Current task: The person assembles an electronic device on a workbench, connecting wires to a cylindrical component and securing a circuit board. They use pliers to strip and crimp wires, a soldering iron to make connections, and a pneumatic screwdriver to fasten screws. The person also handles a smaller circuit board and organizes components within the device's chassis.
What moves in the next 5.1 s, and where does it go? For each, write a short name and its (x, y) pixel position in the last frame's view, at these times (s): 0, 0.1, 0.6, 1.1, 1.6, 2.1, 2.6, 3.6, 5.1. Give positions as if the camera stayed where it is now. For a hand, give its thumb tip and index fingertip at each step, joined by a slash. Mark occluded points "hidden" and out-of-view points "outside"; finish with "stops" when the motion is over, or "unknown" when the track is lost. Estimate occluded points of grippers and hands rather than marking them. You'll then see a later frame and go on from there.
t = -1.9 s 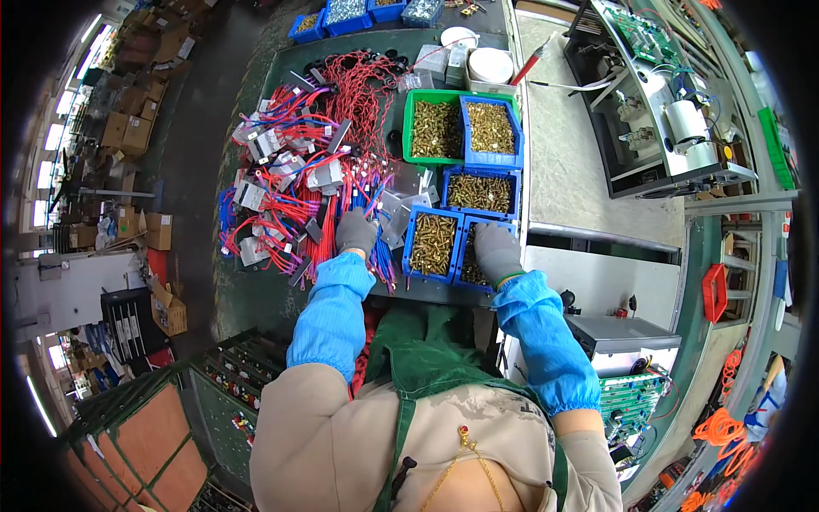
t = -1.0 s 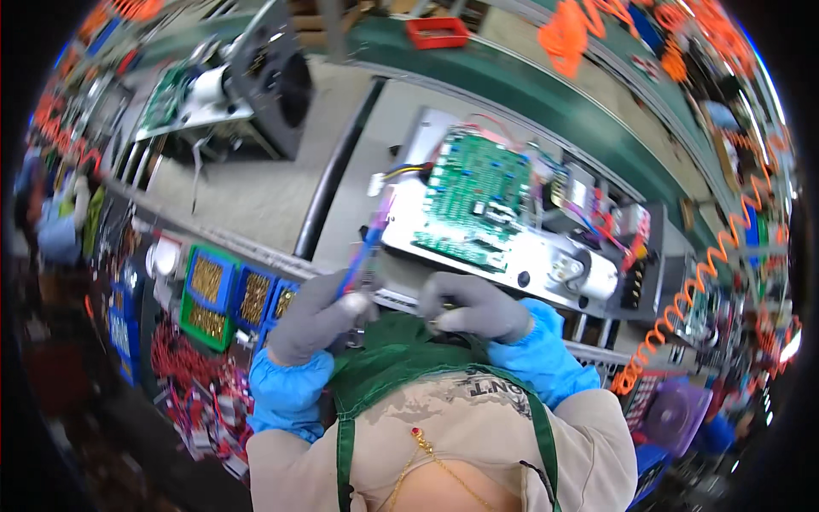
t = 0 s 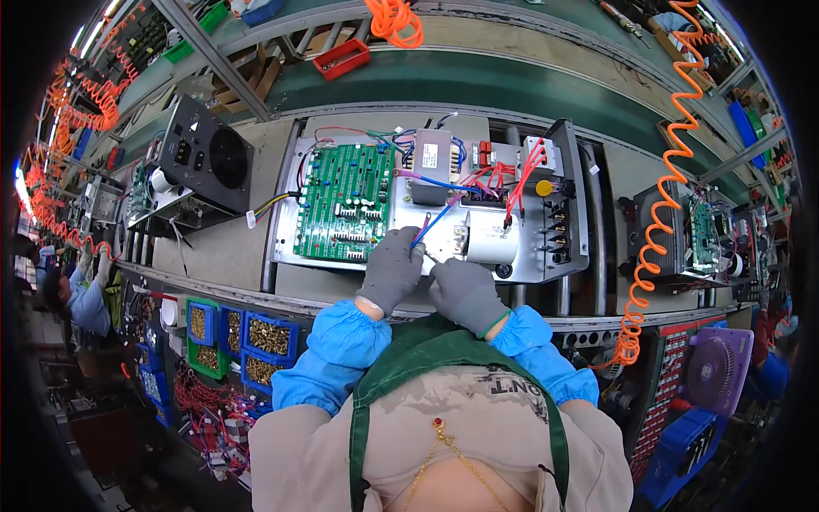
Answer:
steel combination wrench: (431, 257) (429, 251) (433, 241) (437, 232) (452, 268) stops
blue wire with pink terminal sleeves: (429, 225) (428, 219) (389, 204) (391, 193) (440, 248) (477, 257) (478, 267) (511, 352) hidden
short red wire with pink terminal sleeves: (424, 228) (420, 221) (362, 295) (372, 275) (409, 265) (446, 256) (460, 274) (446, 274) hidden
small brass bolt: hidden hidden hidden hidden hidden (491, 248) (493, 253) (550, 282) hidden
left hand: (423, 245)/(415, 235) (421, 239)/(416, 231) (374, 237)/(391, 239) (373, 226)/(392, 216) (434, 274)/(440, 233) (458, 274)/(459, 264) (467, 285)/(467, 268) (470, 235)/(484, 219) (510, 220)/(514, 208)
right hand: (439, 285)/(441, 277) (428, 279)/(432, 270) (409, 240)/(405, 232) (442, 260)/(445, 250) (468, 228)/(453, 225) (480, 265)/(469, 251) (500, 257)/(503, 244) (556, 291)/(555, 275) (518, 254)/(525, 248)

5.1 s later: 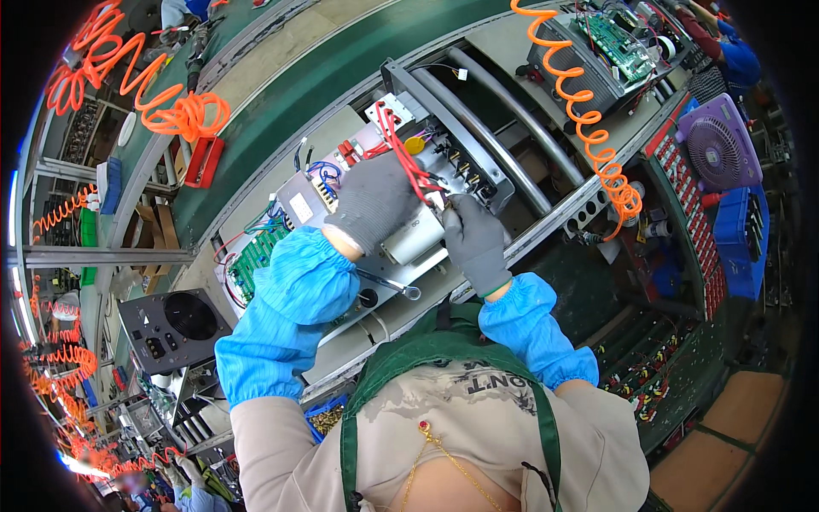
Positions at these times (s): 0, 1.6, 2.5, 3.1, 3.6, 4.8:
short red wire with pink terminal sleeves: hidden (380, 288) (383, 296) (384, 296) (386, 308) hidden
left hand: (417, 192)/(413, 178) (417, 181)/(398, 162) (418, 180)/(398, 167) (420, 181)/(399, 167) (419, 180)/(401, 166) (327, 246)/(313, 225)
right hand: (451, 214)/(452, 202) (441, 200)/(435, 210) (438, 200)/(434, 204) (442, 200)/(437, 209) (442, 195)/(442, 207) (322, 208)/(280, 199)

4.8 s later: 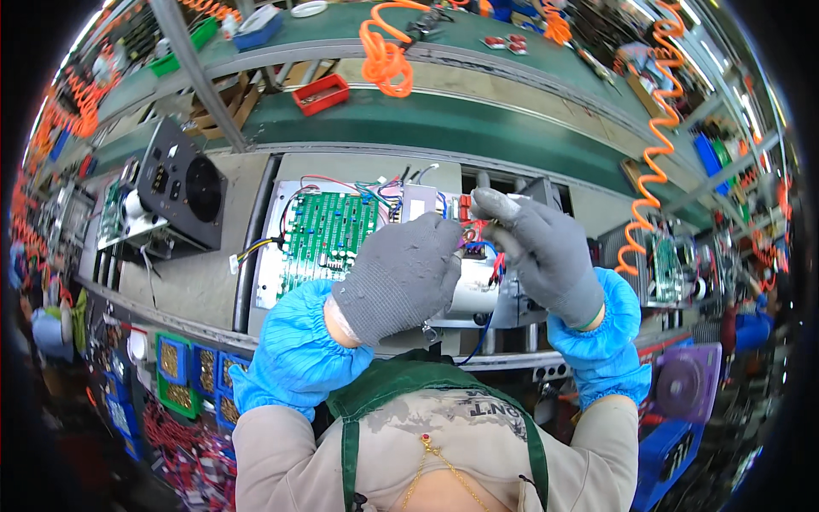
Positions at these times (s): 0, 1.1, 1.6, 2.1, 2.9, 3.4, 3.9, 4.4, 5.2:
short red wire with pink terminal sleeves: hidden hidden hidden (417, 341) (424, 367) (424, 372) hidden hidden hidden
red device lead with pink terminal sleeve: (473, 239) (461, 235) hidden hidden (436, 254) (443, 257) (443, 260) (447, 279) (446, 279)
small brass bolt: hidden hidden hidden hidden (418, 249) (429, 258) (428, 274) (442, 286) (440, 286)
left hand: (452, 258)/(452, 236) (452, 270)/(445, 250) (441, 260)/(450, 223) (413, 269)/(424, 234) (411, 264)/(410, 248) (421, 272)/(424, 261) (418, 289)/(423, 270) (436, 302)/(436, 284) (442, 301)/(436, 295)
right hand: (491, 236)/(480, 208) (471, 248)/(460, 219) (459, 241)/(463, 209) (449, 244)/(419, 206) (451, 253)/(440, 246) (444, 260)/(440, 250) (455, 257)/(433, 255) (464, 261)/(448, 268) (465, 261)/(448, 270)

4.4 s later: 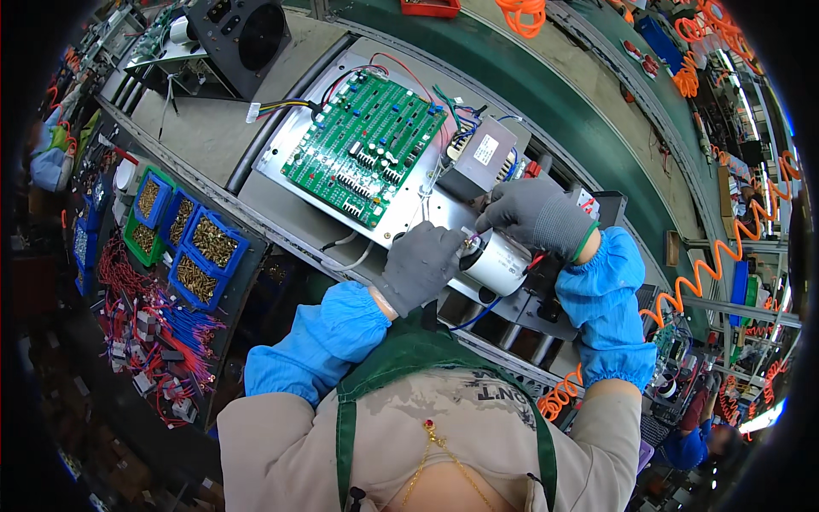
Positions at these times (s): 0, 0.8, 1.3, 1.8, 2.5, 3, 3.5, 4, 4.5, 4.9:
short red wire with pink terminal sleeves: hidden hidden hidden (412, 292) (425, 281) (428, 282) (425, 285) (422, 289) hidden hidden
red device lead with pink terminal sleeve: (477, 237) (477, 234) (478, 235) (479, 236) hidden hidden (480, 237) (478, 237) (476, 238) (501, 220)
left hand: (452, 254)/(462, 235) (459, 256)/(457, 247) (457, 251)/(460, 241) (462, 239)/(456, 244) (464, 236)/(461, 228) (465, 237)/(465, 231) (464, 235)/(466, 224) (466, 238)/(465, 227) (459, 253)/(466, 230) (460, 252)/(471, 232)
right hand: (504, 228)/(483, 226) (505, 228)/(482, 228) (506, 230)/(483, 231) (503, 230)/(483, 228) (501, 229)/(481, 229) (503, 230)/(481, 229) (503, 231)/(479, 230) (502, 230)/(480, 228) (502, 230)/(483, 229) (500, 286)/(486, 270)

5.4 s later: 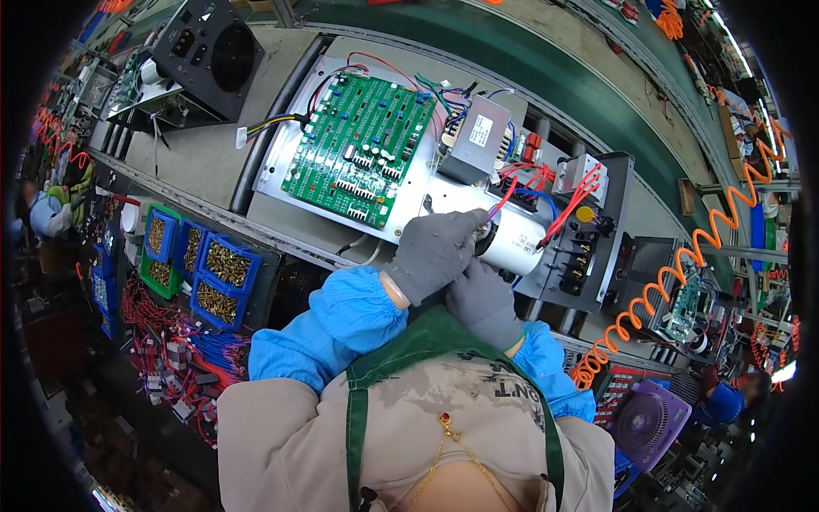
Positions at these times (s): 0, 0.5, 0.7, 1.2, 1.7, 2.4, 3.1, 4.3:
steel combination wrench: (430, 209) (632, 212) (504, 183) (480, 202) (460, 199) (468, 216) (474, 213) (466, 208)
red device lead with pink terminal sleeve: (503, 200) (503, 200) (503, 200) (488, 210) (478, 213) (483, 220) (488, 218) hidden
left hand: (471, 235)/(485, 216) (467, 233)/(472, 214) (456, 231)/(460, 214) (463, 230)/(459, 217) (477, 228)/(471, 216) (471, 234)/(474, 223) (472, 243)/(477, 226) (471, 215)/(467, 201)
right hand: (455, 288)/(449, 264) (612, 233)/(588, 204) (532, 192)/(509, 182) (503, 219)/(500, 200) (493, 210)/(496, 187) (505, 208)/(493, 200) (514, 201)/(501, 195) (504, 198)/(492, 194)

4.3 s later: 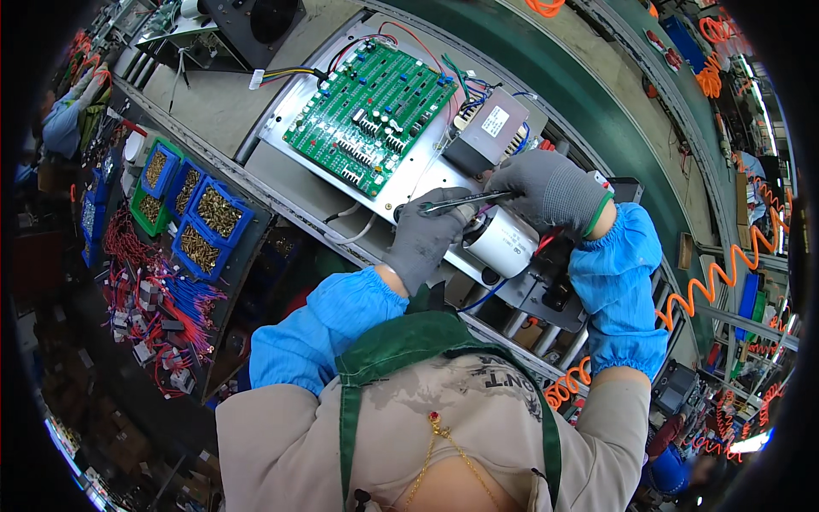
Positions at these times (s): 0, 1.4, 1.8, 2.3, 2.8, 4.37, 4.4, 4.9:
steel combination wrench: (467, 200) (404, 177) (376, 173) (374, 177) (444, 214) (445, 243) stops
black pneumatic screwdriver: hidden outside outside outside (559, 44) (443, 144) (444, 144) (462, 129)
left hand: (471, 208)/(470, 194) (385, 131)/(431, 138) (359, 135)/(398, 144) (373, 143)/(407, 153) (458, 223)/(453, 198) (457, 252)/(459, 235) stops
right hand: (508, 200)/(497, 193) (533, 68)/(533, 50) outside outside (561, 118)/(557, 53) (446, 160)/(446, 127) (445, 158)/(446, 126) (443, 143)/(449, 127)

